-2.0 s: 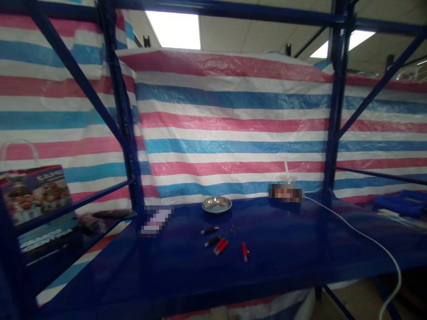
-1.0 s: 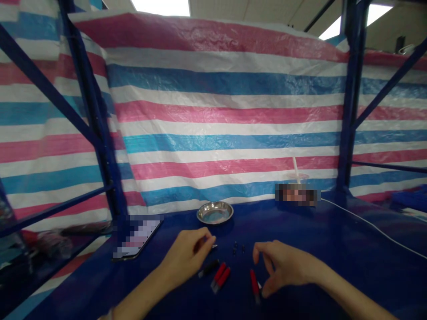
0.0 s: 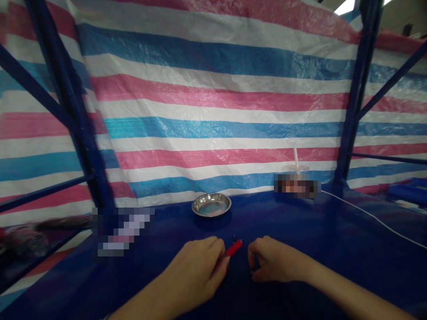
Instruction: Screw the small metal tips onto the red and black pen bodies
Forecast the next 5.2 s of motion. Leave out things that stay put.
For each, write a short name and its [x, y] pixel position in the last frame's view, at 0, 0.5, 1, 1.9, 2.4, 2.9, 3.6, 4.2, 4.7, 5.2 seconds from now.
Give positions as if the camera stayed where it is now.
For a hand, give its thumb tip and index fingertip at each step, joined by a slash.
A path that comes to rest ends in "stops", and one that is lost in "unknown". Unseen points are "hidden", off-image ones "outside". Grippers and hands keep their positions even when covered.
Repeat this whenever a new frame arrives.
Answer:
black-grip pen body: [201, 245] [201, 245] [201, 245] [201, 245] [205, 236] [217, 237] stops
red-grip pen body: [232, 250] [227, 270] [221, 291] stops
small metal pen tip: [211, 241] [211, 241] [211, 241] [211, 241] [215, 230] [228, 233] [229, 233] [228, 233] [229, 236] [229, 238]
right hand: [258, 280]/[253, 268] [254, 242]/[252, 236] [249, 242]/[252, 232] [235, 227]/[236, 225] [232, 228]/[232, 229] [228, 233]/[234, 244] [229, 233]/[230, 242] [228, 232]/[229, 233] [227, 242]/[229, 238] [228, 241]/[229, 240]

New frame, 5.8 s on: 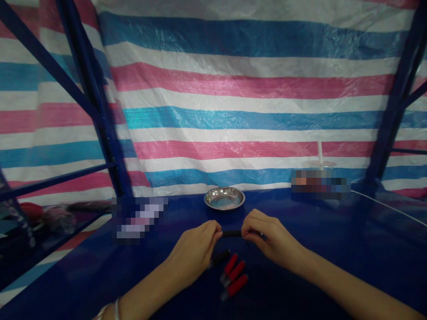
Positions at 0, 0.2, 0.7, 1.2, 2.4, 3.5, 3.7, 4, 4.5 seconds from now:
black-grip pen body: [230, 234] [220, 228] [214, 241] hidden [215, 244] hidden hidden hidden hidden
red-grip pen body: [230, 266] [230, 266] [230, 266] [230, 266] [235, 257] [235, 255] [234, 238] stops
small metal pen tip: [249, 222] [251, 219] [263, 232] [262, 233] hidden [252, 219] [245, 229] stops
left hand: [219, 232]/[220, 238] [211, 226]/[211, 231] [205, 244]/[205, 244] [224, 245]/[218, 247] [239, 309]/[234, 291] [225, 268]/[217, 273] [225, 251]/[219, 258] [227, 250]/[222, 258] [227, 249]/[222, 255]
right hand: [248, 234]/[246, 240] [253, 221]/[251, 222] [265, 222]/[264, 224] [263, 229]/[262, 229] [259, 226]/[259, 225] [252, 221]/[252, 219] [247, 230]/[246, 226] [245, 232]/[244, 228] [245, 236]/[244, 230]

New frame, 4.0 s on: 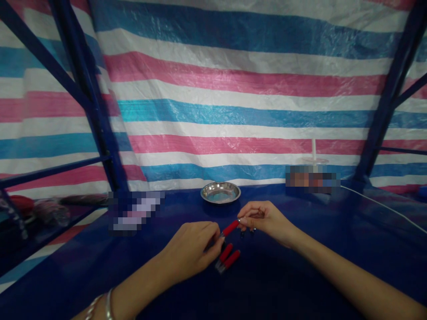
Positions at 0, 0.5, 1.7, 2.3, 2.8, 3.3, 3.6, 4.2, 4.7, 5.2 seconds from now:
red-grip pen body: [230, 228] [230, 229] [232, 227] [232, 229] [232, 226] [232, 226] [231, 224] [230, 221] [228, 217] [209, 225]
small metal pen tip: [240, 220] [241, 221] [244, 220] hidden hidden hidden hidden hidden [239, 212] [220, 224]
left hand: [222, 240]/[217, 247] [222, 238]/[217, 245] [227, 230]/[222, 245] [224, 236]/[220, 244] [223, 233]/[220, 239] [222, 234]/[220, 239] [220, 231]/[219, 236] [220, 229]/[218, 234] [216, 222]/[215, 226] [202, 223]/[199, 228]
right hand: [240, 222]/[239, 219] [240, 226]/[239, 221] [242, 227]/[242, 220] [240, 218]/[246, 233] [241, 219]/[245, 229] [241, 214]/[246, 231] [243, 214]/[245, 229] [242, 216]/[242, 222] [243, 214]/[243, 219] [247, 215]/[247, 219]

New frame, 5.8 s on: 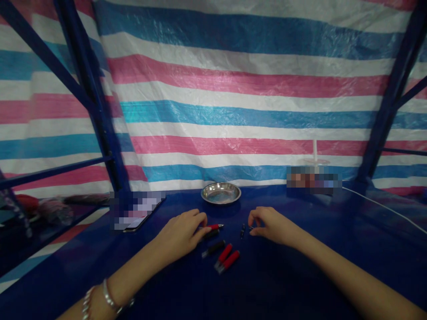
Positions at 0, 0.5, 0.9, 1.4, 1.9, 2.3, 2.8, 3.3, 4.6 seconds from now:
red-grip pen body: [223, 255] [227, 247] [226, 246] [230, 225] [230, 228] [230, 227] [230, 228] [230, 227] [230, 224]
small metal pen tip: [252, 228] [255, 226] [246, 222] [240, 219] [241, 222] [241, 222] [241, 223] hidden hidden
left hand: [210, 228]/[206, 230] [227, 279]/[221, 272] [224, 268]/[221, 272] [220, 233]/[218, 237] [219, 233]/[218, 238] [220, 235]/[219, 239] [220, 234]/[219, 238] [221, 237]/[219, 239] [219, 232]/[219, 234]
right hand: [253, 233]/[251, 227] [254, 233]/[252, 230] [246, 225]/[246, 223] [241, 223]/[242, 219] [240, 228]/[240, 222] [238, 223]/[240, 224] [239, 227]/[241, 224] [239, 221]/[241, 225] [239, 218]/[240, 226]

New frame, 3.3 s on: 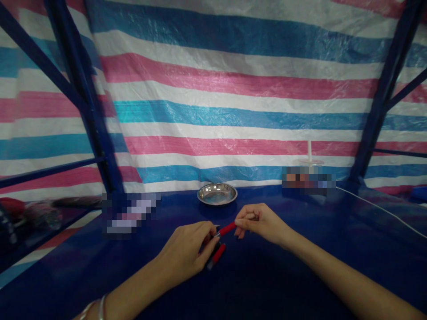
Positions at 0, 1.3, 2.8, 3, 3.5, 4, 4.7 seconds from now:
red-grip pen body: [216, 256] [216, 256] [220, 254] [224, 250] [224, 229] stops
red-grip pen body: [226, 229] [225, 226] [207, 223] stops
left hand: [217, 239]/[215, 241] [215, 234]/[214, 236] [218, 270]/[209, 269] [216, 255]/[210, 261] [215, 234]/[212, 240] stops
right hand: [235, 223]/[237, 226] [235, 220]/[236, 227] [240, 237]/[238, 234] [236, 232]/[235, 231] [235, 226]/[235, 222] [233, 224]/[236, 227] [234, 230]/[237, 225]

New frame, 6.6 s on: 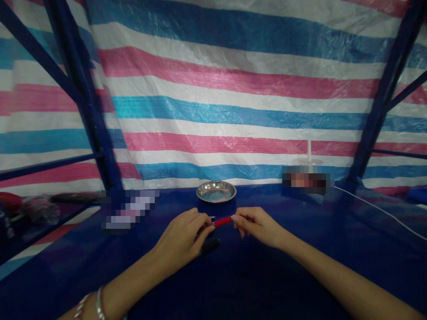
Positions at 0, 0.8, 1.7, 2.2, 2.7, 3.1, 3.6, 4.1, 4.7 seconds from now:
black-grip pen body: [210, 246] [210, 246] [211, 244] [227, 230] [223, 229] [222, 229] [222, 232] [222, 232] [221, 227]
red-grip pen body: [222, 221] [199, 219] stops
small metal pen tip: hidden [248, 227] [246, 218] [242, 208] [237, 218] [237, 220] [236, 225] [236, 226] [233, 219]
left hand: [212, 226]/[212, 228] [192, 218]/[190, 221] [202, 251]/[198, 253] [216, 240]/[214, 243] stops
right hand: [233, 219]/[237, 228] [251, 226]/[249, 221] [251, 220]/[248, 219] [243, 211]/[238, 208] [233, 221]/[236, 220] [233, 224]/[235, 221] [233, 231]/[234, 225] [233, 230]/[234, 226] [233, 218]/[231, 217]

